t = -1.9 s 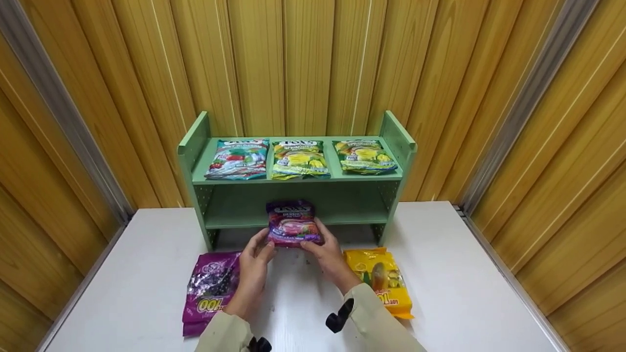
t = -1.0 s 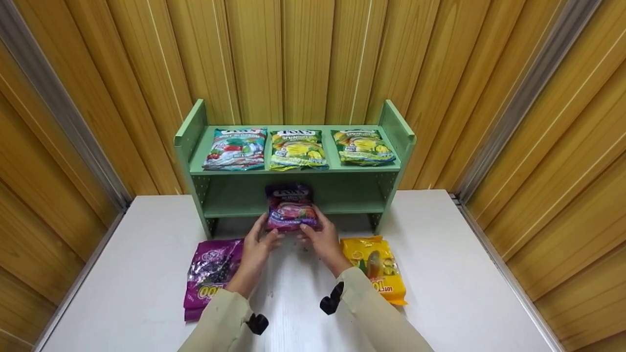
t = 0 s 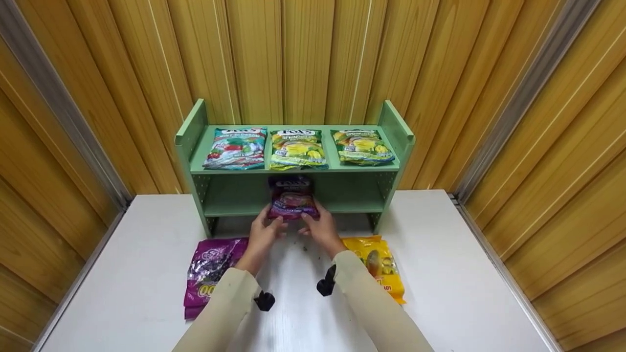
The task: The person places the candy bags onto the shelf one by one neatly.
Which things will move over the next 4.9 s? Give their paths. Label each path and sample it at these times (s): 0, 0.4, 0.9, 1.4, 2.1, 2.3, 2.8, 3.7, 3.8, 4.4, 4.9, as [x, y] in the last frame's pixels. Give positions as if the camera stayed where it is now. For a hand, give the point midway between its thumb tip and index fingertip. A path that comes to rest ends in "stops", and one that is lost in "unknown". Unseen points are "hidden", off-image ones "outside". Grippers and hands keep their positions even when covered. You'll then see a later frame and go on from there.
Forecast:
left hand: [280, 214] [281, 211] [280, 210] [279, 210] [302, 234] [310, 242] [325, 258] [351, 274] [352, 275] [349, 274] [347, 273]
right hand: [313, 207] [313, 205] [313, 204] [324, 206] [358, 221] [372, 230] [397, 254] [397, 266] [397, 267] [393, 271] [383, 269]

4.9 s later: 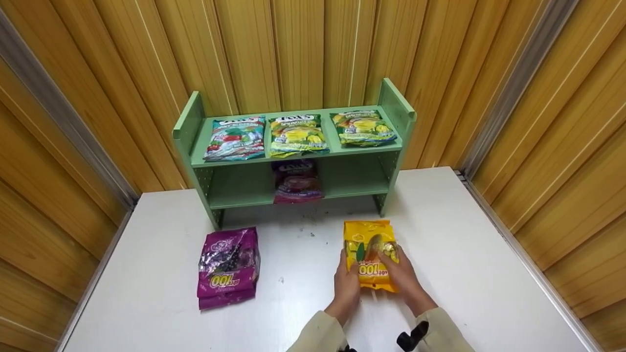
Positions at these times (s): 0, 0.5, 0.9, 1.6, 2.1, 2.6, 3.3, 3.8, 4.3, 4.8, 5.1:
yellow Lot 100 candy bag: [372, 254] [366, 251] [364, 238] [357, 208] [353, 194] [352, 188] [356, 179] [351, 174] stops
left hand: [355, 256] [351, 252] [349, 241] [341, 214] [339, 201] [342, 201] [351, 193] [347, 184] [346, 188] [338, 196] [329, 205]
right hand: [392, 249] [387, 246] [388, 233] [381, 202] [380, 191] [378, 182] [386, 198] [377, 190] [378, 192] [366, 203] [355, 210]

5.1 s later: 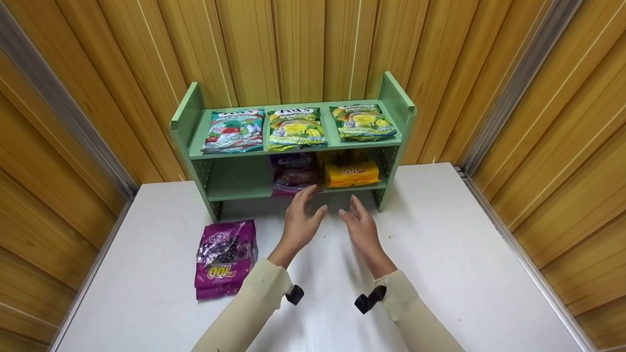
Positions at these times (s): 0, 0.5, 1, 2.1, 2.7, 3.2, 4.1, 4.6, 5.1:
left hand: [327, 199] [309, 216] [285, 227] [234, 251] [200, 264] [198, 269] [206, 265] [211, 262] [213, 260]
right hand: [352, 205] [329, 217] [310, 225] [277, 254] [265, 259] [256, 261] [251, 259] [255, 254] [255, 249]

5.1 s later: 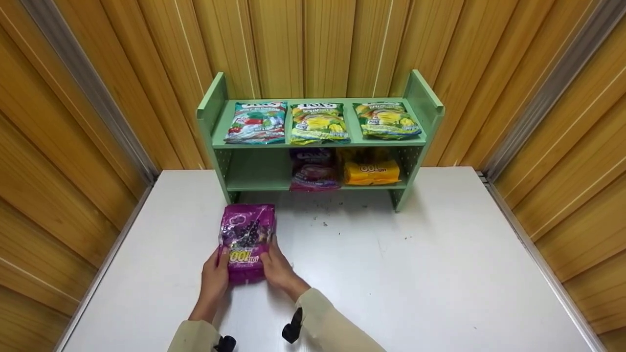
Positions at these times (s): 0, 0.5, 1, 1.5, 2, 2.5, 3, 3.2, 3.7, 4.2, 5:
purple Lot 100 grape candy bag: [246, 242] [248, 235] [248, 228] [251, 218] [256, 214] [256, 213] [256, 208] [256, 206] stops
left hand: [229, 248] [229, 245] [229, 238] [232, 229] unknown
right hand: [271, 241] [272, 237] [274, 231] [278, 221] [284, 217] [285, 219] [285, 221] [286, 219] [283, 217] [280, 215] [283, 208]

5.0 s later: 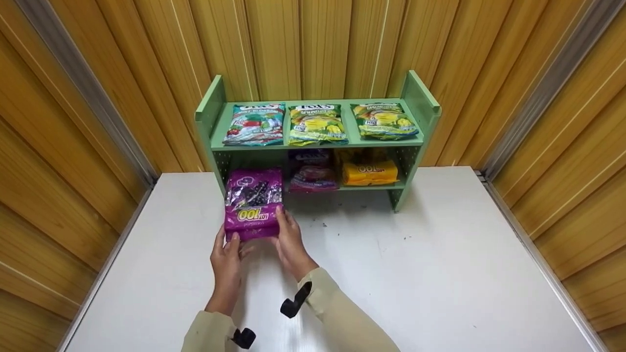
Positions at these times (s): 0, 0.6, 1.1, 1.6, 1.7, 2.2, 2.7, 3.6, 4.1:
purple Lot 100 grape candy bag: [254, 203] [256, 201] [256, 199] [255, 194] [254, 192] [254, 185] [255, 181] [255, 176] [256, 174]
left hand: [234, 232] [237, 228] [237, 225] [237, 217] [238, 215] [240, 208] [241, 202] [243, 194] [244, 191]
right hand: [282, 210] [284, 230] [280, 227] [280, 219] [280, 217] [280, 208] [281, 202] [279, 195] [280, 192]

